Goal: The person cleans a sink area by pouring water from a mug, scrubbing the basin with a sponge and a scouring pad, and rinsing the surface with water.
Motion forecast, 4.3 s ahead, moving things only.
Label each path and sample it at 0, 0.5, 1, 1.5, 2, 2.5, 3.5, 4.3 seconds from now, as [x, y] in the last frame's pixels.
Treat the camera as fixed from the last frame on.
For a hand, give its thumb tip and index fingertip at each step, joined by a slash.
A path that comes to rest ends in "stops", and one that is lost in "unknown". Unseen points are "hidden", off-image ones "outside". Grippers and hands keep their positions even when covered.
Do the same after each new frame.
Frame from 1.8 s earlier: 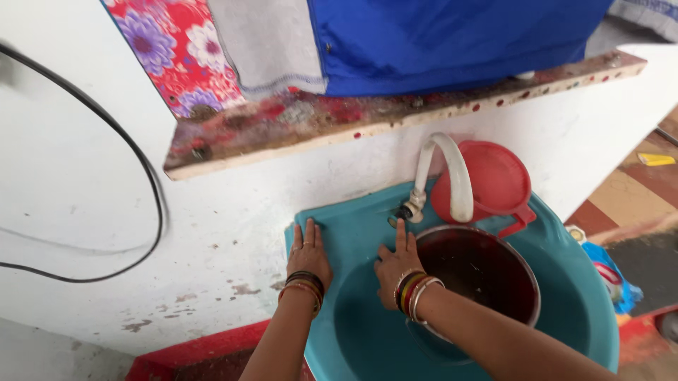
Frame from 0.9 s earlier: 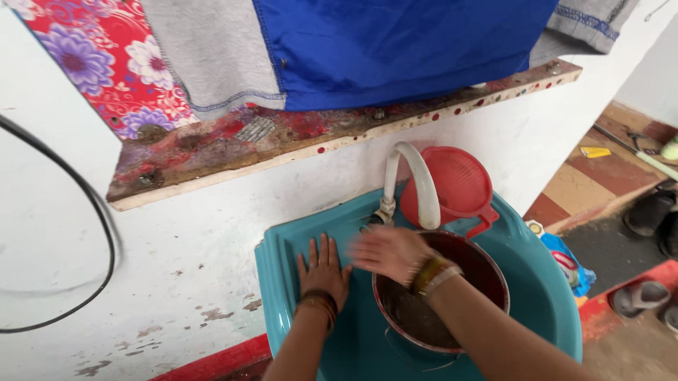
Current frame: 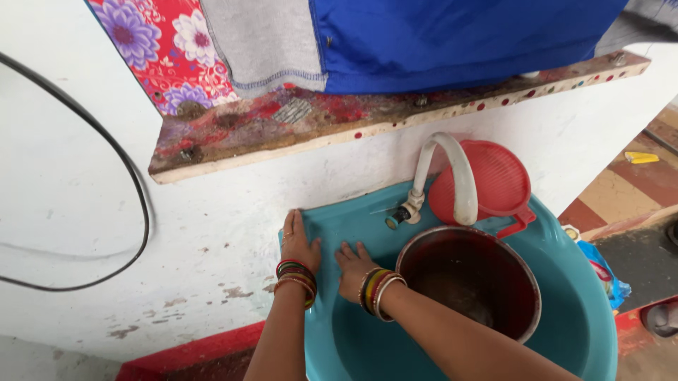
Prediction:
left hand: [316, 241]/[293, 212] [325, 250]/[290, 229] [277, 244]/[289, 235] [308, 273]/[293, 255] [300, 248]/[293, 238] [297, 244]/[291, 238] outside/[317, 367] [596, 326]/[540, 323]
right hand: [344, 278]/[339, 251] [348, 280]/[348, 272] [295, 273]/[295, 240] [298, 297]/[293, 259] [293, 275]/[288, 244] [293, 270]/[286, 240] outside [602, 376]/[566, 340]

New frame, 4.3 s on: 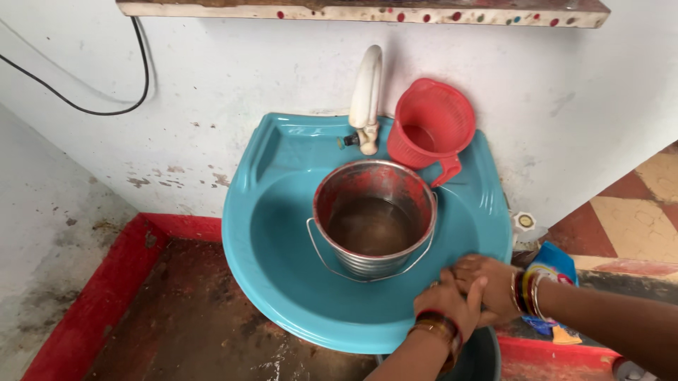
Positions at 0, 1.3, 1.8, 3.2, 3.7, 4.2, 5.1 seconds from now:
red plastic mug: [430, 127] [430, 127] [430, 127] [430, 127] [469, 120] [291, 87] [279, 125]
left hand: [480, 286]/[442, 276] [496, 277]/[447, 257] [308, 313]/[306, 315] [299, 193]/[293, 165] [317, 176]/[328, 152] [324, 185]/[329, 160] [331, 184]/[326, 158]
right hand: [463, 325]/[448, 289] [470, 273]/[456, 253] [307, 338]/[316, 320] [456, 169]/[469, 143] [465, 155]/[469, 147] [303, 99]/[302, 85] [263, 164]/[264, 165]

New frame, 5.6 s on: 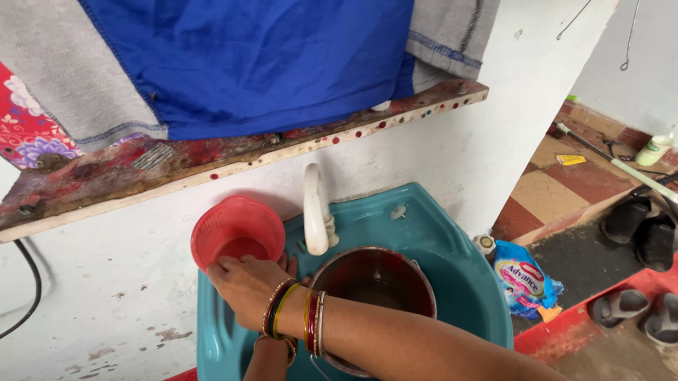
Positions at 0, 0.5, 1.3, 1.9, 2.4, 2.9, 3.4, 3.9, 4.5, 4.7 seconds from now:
red plastic mug: [238, 238] [277, 256] stops
bolt with white plastic washer: [398, 212] [398, 212] hidden hidden hidden hidden [404, 157] [301, 106] [221, 137] [156, 142]
left hand: [302, 287]/[291, 270] [293, 282]/[290, 280] [382, 256]/[373, 234] [385, 221]/[369, 210] [395, 195]/[376, 183] [412, 159]/[402, 140] [399, 160]/[387, 140] [274, 121]/[260, 94] [212, 145]/[183, 148] [145, 152]/[130, 154]
right hand: [244, 303]/[225, 280] [337, 307]/[332, 302] [400, 252]/[377, 225] [387, 216]/[389, 214] [388, 188]/[382, 192] [406, 143]/[399, 147] [392, 148]/[388, 142] [327, 150]/[302, 115] [274, 182]/[235, 152] [210, 199]/[164, 165]

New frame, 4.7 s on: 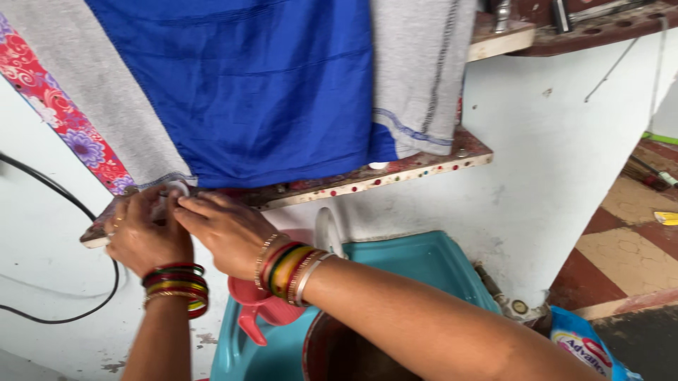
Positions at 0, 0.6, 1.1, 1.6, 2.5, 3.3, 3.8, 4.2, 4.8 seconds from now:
bolt with white plastic washer: [174, 193] [143, 204] [149, 198] stops
left hand: [176, 193]/[166, 194] [123, 209]/[120, 215] [328, 289]/[334, 306] [352, 303]/[361, 312] [377, 307]/[369, 308] [386, 365]/[382, 365] [337, 376]/[339, 346] [357, 366]/[346, 349] [420, 368]/outside
right hand: [211, 235]/[179, 208] [178, 244]/[170, 239] [363, 358]/[370, 358] [332, 310]/[337, 321] [400, 296]/[398, 260] [368, 333]/[366, 334] [382, 374]/[394, 366] [424, 314]/[447, 322] [447, 329]/[438, 288]

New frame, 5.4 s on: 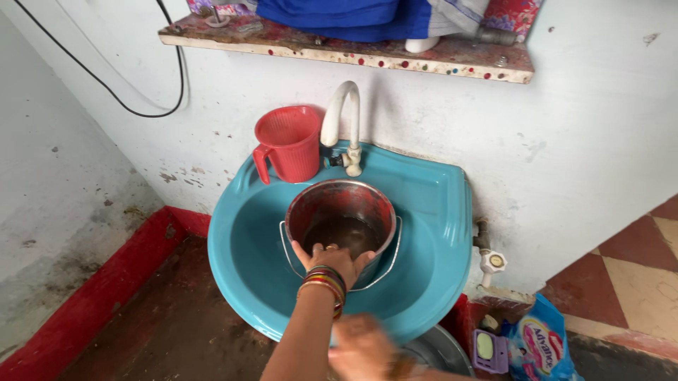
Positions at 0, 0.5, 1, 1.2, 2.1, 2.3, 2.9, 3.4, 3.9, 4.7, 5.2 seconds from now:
left hand: [371, 248]/[347, 264] [370, 249]/[347, 267] [373, 244]/[347, 263] [374, 244]/[348, 268] [261, 227]/[232, 229] [257, 200]/[249, 222] [247, 224]/[223, 221] [259, 266]/[232, 238] [280, 251]/[239, 240] [276, 259]/[234, 239] [269, 270]/[228, 241]
right hand: [331, 352]/[335, 322] [372, 347]/[370, 327] [355, 332]/[362, 325] [267, 328]/[284, 317] [264, 331]/[279, 295] [231, 291]/[250, 255] [224, 301]/[212, 275] [411, 310]/[408, 295] [265, 326]/[274, 313] [271, 330]/[287, 306] [419, 298]/[422, 265]

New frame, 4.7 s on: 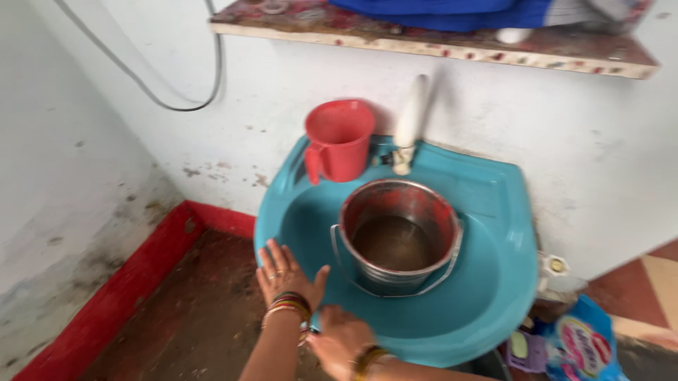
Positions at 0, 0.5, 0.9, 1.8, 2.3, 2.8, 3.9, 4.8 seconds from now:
left hand: [325, 269]/[278, 246] [314, 280]/[271, 248] [305, 287]/[268, 254] [296, 287]/[265, 255] [453, 211]/[449, 196] [506, 228]/[476, 221] [526, 210]/[482, 212] [477, 263]/[468, 259]
right hand: [319, 345]/[334, 318] [480, 314]/[481, 279] [458, 228]/[476, 207] [496, 284]/[497, 248] [483, 210]/[513, 184] [512, 221]/[514, 204] [514, 215]/[517, 199] [395, 372]/[397, 345]

